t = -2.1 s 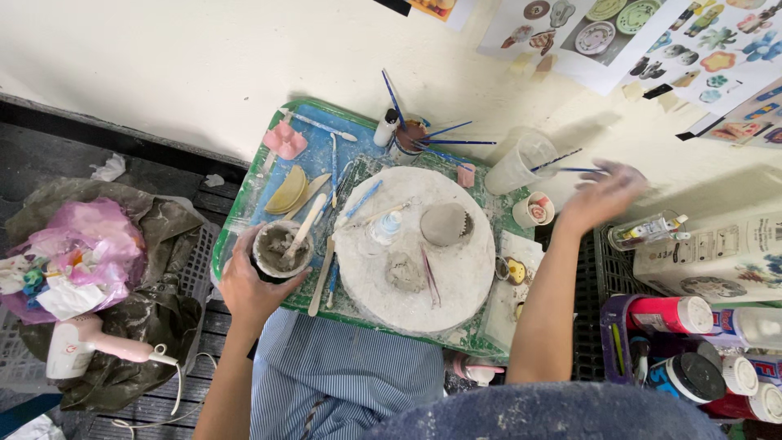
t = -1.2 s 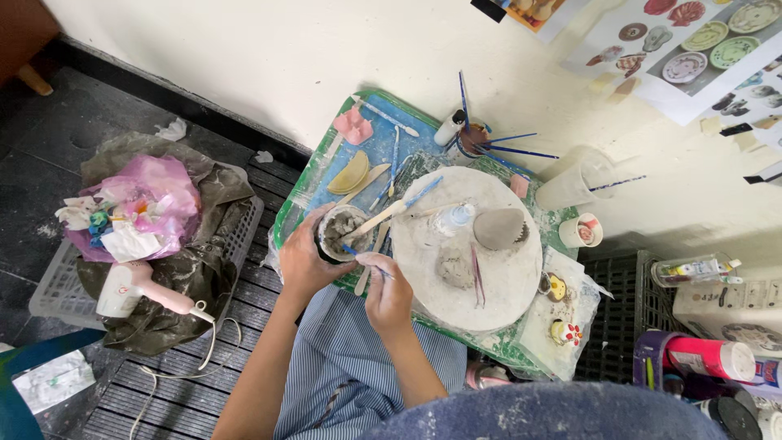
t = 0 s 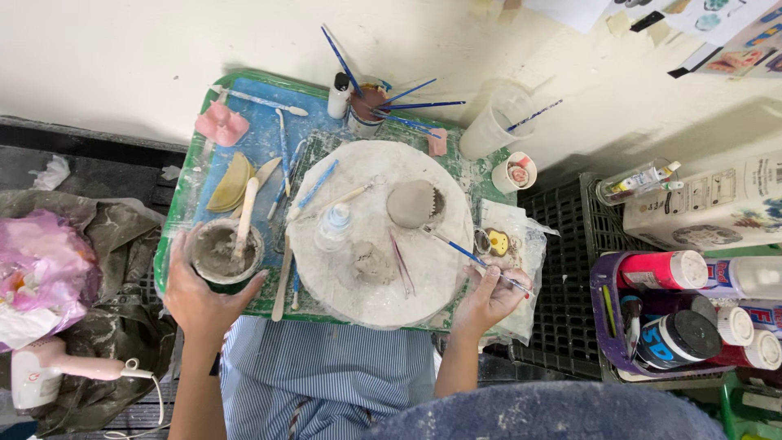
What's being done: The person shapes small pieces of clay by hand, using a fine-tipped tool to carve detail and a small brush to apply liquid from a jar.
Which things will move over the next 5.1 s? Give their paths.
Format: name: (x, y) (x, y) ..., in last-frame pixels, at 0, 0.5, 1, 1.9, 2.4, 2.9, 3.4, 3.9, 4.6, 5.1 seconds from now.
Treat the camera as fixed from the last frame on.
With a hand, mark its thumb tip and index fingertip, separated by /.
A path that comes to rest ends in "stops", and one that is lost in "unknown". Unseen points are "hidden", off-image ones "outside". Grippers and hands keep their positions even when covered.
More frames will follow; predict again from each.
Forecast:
blue-handled paintbrush: (474, 258) (481, 256) (487, 253) (461, 284) (473, 297) (478, 306) (472, 308) (493, 302) (459, 287) (462, 286)
left hand: (263, 273)/(199, 230) (262, 273)/(185, 232) (262, 275)/(190, 234) (252, 274)/(180, 243) (345, 314)/(331, 286) (345, 317)/(330, 286) (348, 319)/(334, 289) (361, 320)/(339, 287) (359, 309)/(346, 272) (356, 308)/(344, 271)
right hand: (494, 268)/(506, 273) (500, 263)/(508, 270) (504, 261)/(513, 266) (482, 289)/(488, 286) (489, 309)/(501, 317) (491, 315)/(504, 325) (486, 320)/(500, 331) (513, 314)/(530, 316) (475, 296)/(491, 296) (484, 290)/(499, 290)

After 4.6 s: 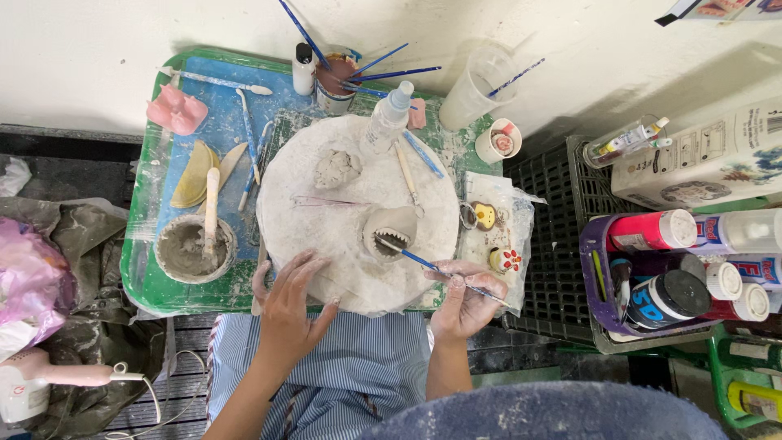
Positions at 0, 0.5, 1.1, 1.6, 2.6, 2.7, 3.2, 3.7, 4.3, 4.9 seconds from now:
blue-handled paintbrush: (440, 270) (443, 269) (471, 291) (456, 308) (480, 258) (444, 262) (257, 296) (268, 292) (461, 289) (438, 282)
round white pottery turntable: (357, 214) (356, 214) (356, 215) (359, 215) (343, 221) (345, 225) (345, 225) (345, 225) (349, 222) (355, 219)
left hand: (337, 300)/(320, 263) (334, 299)/(317, 263) (348, 309)/(341, 284) (378, 299)/(377, 275) (317, 283)/(302, 259) (310, 292)/(299, 272) (224, 293)/(139, 261) (226, 275)/(145, 249) (369, 309)/(360, 287) (376, 301)/(374, 275)
right hand: (457, 279)/(473, 277) (466, 272)/(481, 270) (500, 298)/(502, 298) (465, 316)/(485, 330) (489, 269)/(502, 271) (460, 280)/(463, 273) (272, 312)/(260, 309) (275, 295)/(269, 287) (466, 304)/(469, 295) (441, 295)/(444, 286)

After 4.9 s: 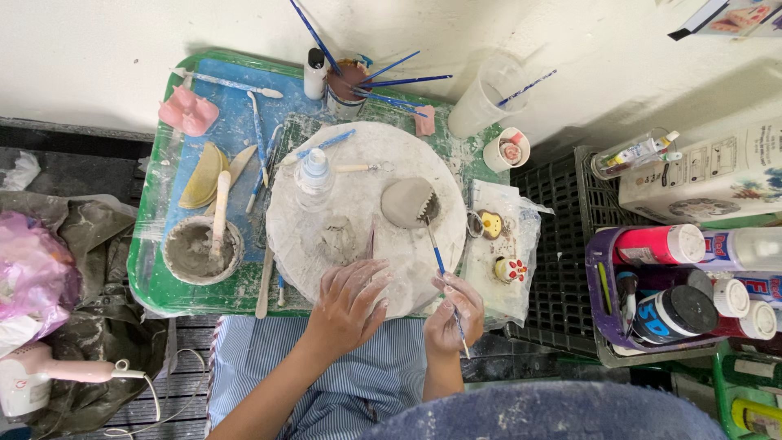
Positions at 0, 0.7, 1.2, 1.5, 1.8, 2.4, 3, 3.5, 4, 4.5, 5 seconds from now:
blue-handled paintbrush: (446, 285) (458, 298) (451, 290) (460, 301) (460, 296) (460, 293) (467, 288) (471, 291) (461, 300) (452, 300) (456, 319)
left hand: (384, 301)/(384, 276) (387, 303)/(386, 276) (387, 302)/(385, 275) (386, 300)/(384, 272) (378, 292)/(375, 264) (378, 291)/(375, 264) (378, 291)/(375, 265) (359, 284)/(357, 261) (367, 314)/(368, 297) (355, 311)/(353, 290) (351, 311)/(351, 291)
right hand: (449, 298)/(452, 288) (462, 312)/(467, 302) (454, 301)/(459, 292) (465, 317)/(472, 309) (464, 310)/(472, 302) (471, 306)/(477, 299) (480, 301)/(485, 295) (481, 296)/(494, 294) (470, 300)/(482, 297) (460, 301)/(470, 299) (455, 326)/(461, 322)

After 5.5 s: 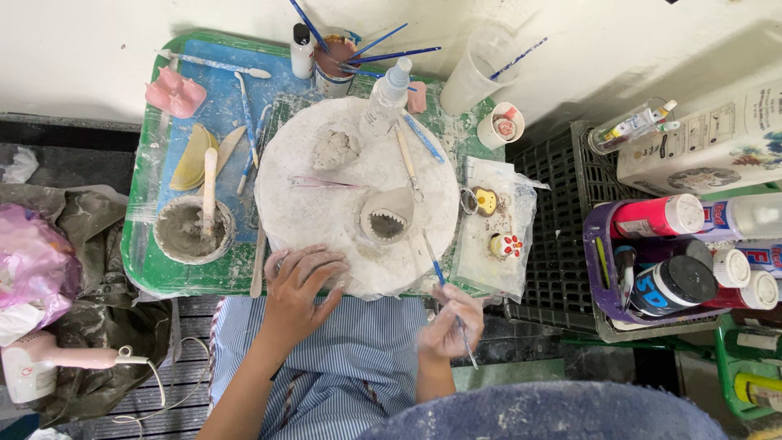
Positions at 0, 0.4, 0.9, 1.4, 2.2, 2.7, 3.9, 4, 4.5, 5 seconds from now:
blue-handled paintbrush: (448, 296) (466, 278) (452, 279) (456, 239) (456, 235) (461, 235) (494, 213) (498, 214) (503, 219) (515, 233)
left hand: (343, 286)/(342, 266) (350, 285)/(348, 271) (367, 304)/(368, 285) (364, 297)/(367, 274) (364, 297)/(365, 272) (364, 297)/(366, 271) (358, 290)/(359, 271) stops
right hand: (452, 306)/(456, 302) (477, 289)/(483, 282) (454, 279)/(477, 275) (448, 235)/(465, 223) (446, 225)/(444, 221) (446, 227)/(452, 215) (509, 211)/(519, 205) (516, 214)/(524, 206) (519, 219)/(528, 214) (517, 217)/(535, 222)

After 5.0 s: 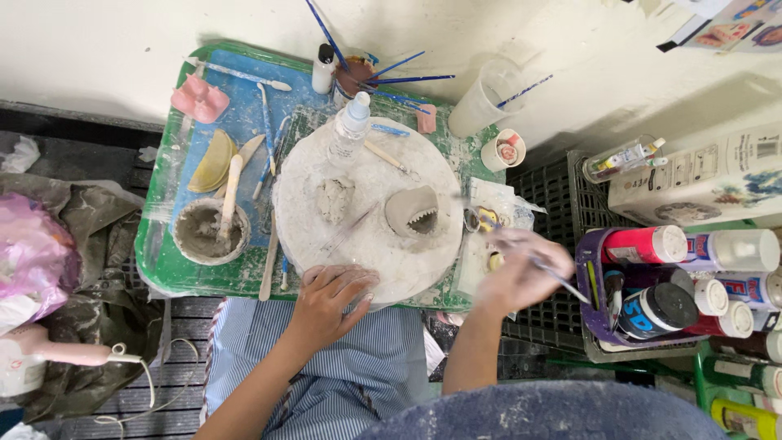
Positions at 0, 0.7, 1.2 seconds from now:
blue-handled paintbrush: (523, 251) (500, 265) (449, 221)
left hand: (368, 301)/(370, 281) (338, 260)/(334, 233) (415, 258)/(393, 190)
right hand: (525, 236)/(542, 242) (502, 262)/(501, 258) (439, 229)/(450, 213)

